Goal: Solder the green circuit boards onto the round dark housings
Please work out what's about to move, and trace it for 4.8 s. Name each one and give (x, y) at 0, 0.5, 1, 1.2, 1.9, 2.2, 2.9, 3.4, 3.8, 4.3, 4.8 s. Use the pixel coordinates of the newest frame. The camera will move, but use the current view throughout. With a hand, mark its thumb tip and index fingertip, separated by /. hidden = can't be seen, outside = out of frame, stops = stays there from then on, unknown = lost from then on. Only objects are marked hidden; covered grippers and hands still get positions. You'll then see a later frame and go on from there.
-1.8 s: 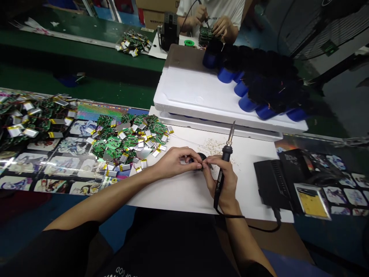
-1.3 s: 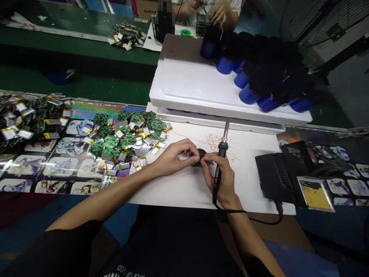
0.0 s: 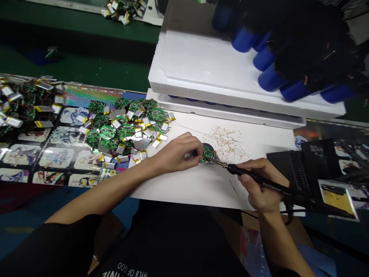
black soldering iron: (254, 176) (253, 177) (253, 176) (256, 177) (228, 163) (225, 162) (223, 161) (226, 165) (230, 161) (262, 185) (255, 202)
right hand: (238, 171)/(237, 167) (237, 170)/(236, 167) (236, 169)/(236, 167) (241, 171)/(240, 167) (206, 160)/(212, 152) (203, 158)/(209, 151) (204, 158)/(208, 151) (206, 165)/(209, 156) (211, 163)/(213, 153) (272, 190)/(265, 171) (238, 188)/(240, 187)

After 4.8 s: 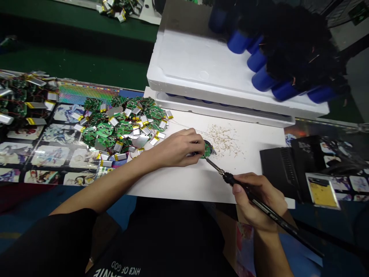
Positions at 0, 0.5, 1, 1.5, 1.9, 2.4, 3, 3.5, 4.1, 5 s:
black soldering iron: (249, 194) (247, 193) (247, 193) (264, 197) (265, 186) (257, 176) (256, 174) (253, 175) (255, 178) (253, 182)
round dark blue housing: (206, 149) (206, 149) (206, 149) (205, 150) (206, 151) (202, 150) (119, 52) (100, 54) stops
green circuit board with battery: (207, 150) (207, 149) (207, 149) (206, 151) (207, 151) (198, 149) (110, 47) (98, 44) stops
round dark blue housing: (264, 78) (264, 78) (264, 78) (264, 78) (264, 78) (264, 78) (264, 78) (264, 78) (264, 74) (193, 152)
left hand: (202, 154)/(201, 158) (201, 154)/(201, 158) (202, 154)/(201, 157) (202, 153)/(201, 157) (200, 156)/(200, 157) (191, 157)/(189, 152) (123, 64)/(98, 58) (130, 27)/(129, 26) (267, 84)/(269, 75) (159, 119)/(162, 117)
right hand: (234, 182)/(235, 180) (232, 181)/(233, 178) (231, 180)/(233, 179) (253, 185)/(254, 185) (262, 176)/(264, 176) (251, 168)/(251, 163) (252, 167)/(251, 162) (247, 168)/(249, 163) (248, 171)/(242, 161) (238, 172)/(240, 164)

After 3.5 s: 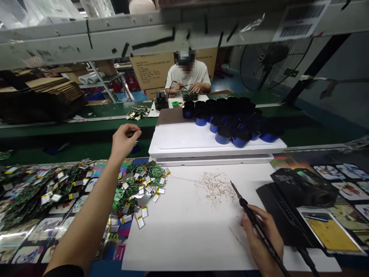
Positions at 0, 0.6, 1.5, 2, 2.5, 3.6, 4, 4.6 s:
black soldering iron: (254, 221) (258, 225) (254, 230) (247, 225) (223, 200) (213, 211) (208, 212) (210, 203)
round dark blue housing: (224, 135) (221, 135) (188, 202) (188, 202) (188, 202) (196, 202) stops
green circuit board with battery: hidden hidden (154, 175) (167, 172) (203, 191) (197, 206) (193, 207) (192, 205)
left hand: (141, 132)/(141, 131) (223, 141)/(221, 137) (158, 178)/(161, 175) (168, 176)/(161, 171) (193, 191)/(193, 190) (193, 199)/(195, 197) (196, 201)/(194, 200) (195, 201)/(193, 202)
right hand: (242, 212)/(248, 206) (246, 216)/(239, 205) (236, 219)/(235, 209) (221, 220)/(230, 211) (201, 202)/(208, 188) (202, 214)/(197, 203) (196, 213)/(192, 204) (194, 202)/(195, 195)

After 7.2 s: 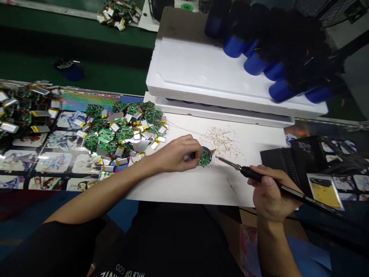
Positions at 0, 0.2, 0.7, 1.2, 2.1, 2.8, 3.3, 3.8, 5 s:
black soldering iron: (266, 180) (260, 184) (251, 178) (249, 178) (240, 174) (227, 161) (250, 169) (267, 196) (245, 208)
right hand: (261, 174)/(253, 168) (250, 177)/(244, 170) (240, 174)/(236, 169) (239, 174)/(234, 169) (227, 171)/(226, 161) (206, 164)/(213, 154) (246, 172)/(245, 158) (254, 185)/(260, 181) (231, 189)/(231, 187)

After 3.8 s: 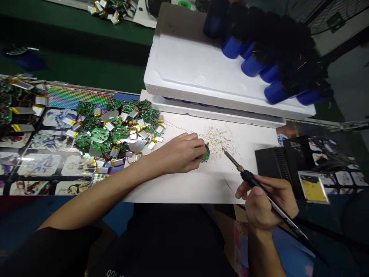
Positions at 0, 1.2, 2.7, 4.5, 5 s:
black soldering iron: (264, 194) (244, 206) (258, 186) hidden hidden
round dark blue housing: (204, 152) (204, 153) (207, 154) hidden (42, 18)
green circuit board with battery: (205, 154) (207, 154) (208, 155) hidden (43, 11)
round dark blue housing: (213, 25) (213, 25) (213, 25) (213, 25) (205, 43)
left hand: (201, 157)/(199, 159) (201, 157)/(199, 158) (201, 157)/(199, 160) (194, 17)/outside (209, 51)/(196, 38)
right hand: (252, 183)/(257, 179) (230, 188)/(230, 186) (252, 174)/(253, 174) unknown

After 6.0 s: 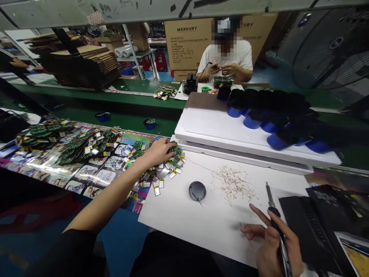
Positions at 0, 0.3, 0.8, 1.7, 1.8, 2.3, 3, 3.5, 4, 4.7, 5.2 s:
black soldering iron: (278, 231) (268, 230) (256, 224) (242, 205) (233, 197) (245, 202) (225, 202) (220, 199) (226, 197) (225, 200) (223, 206)
round dark blue housing: (197, 191) (197, 191) (197, 191) (197, 191) (197, 191) (197, 191) (205, 190) stops
green circuit board with battery: hidden (172, 149) (174, 151) (203, 167) (208, 176) (224, 189) (207, 193) (204, 192) stops
left hand: (175, 152)/(176, 146) (176, 154)/(175, 151) (177, 153)/(176, 148) (207, 169)/(202, 160) (213, 178)/(205, 168) (196, 205)/(209, 181) (205, 188)/(204, 185) (207, 187)/(204, 187) (207, 191)/(206, 191) (205, 186)/(203, 187) (202, 190)/(202, 193)
right hand: (268, 223)/(267, 212) (254, 219)/(250, 210) (239, 213)/(238, 205) (214, 198)/(229, 189) (207, 194)/(220, 183) (217, 199)/(232, 188) (208, 202)/(213, 190) (206, 199)/(207, 190) (211, 192)/(213, 187) (211, 197)/(211, 192) (213, 202)/(211, 194)

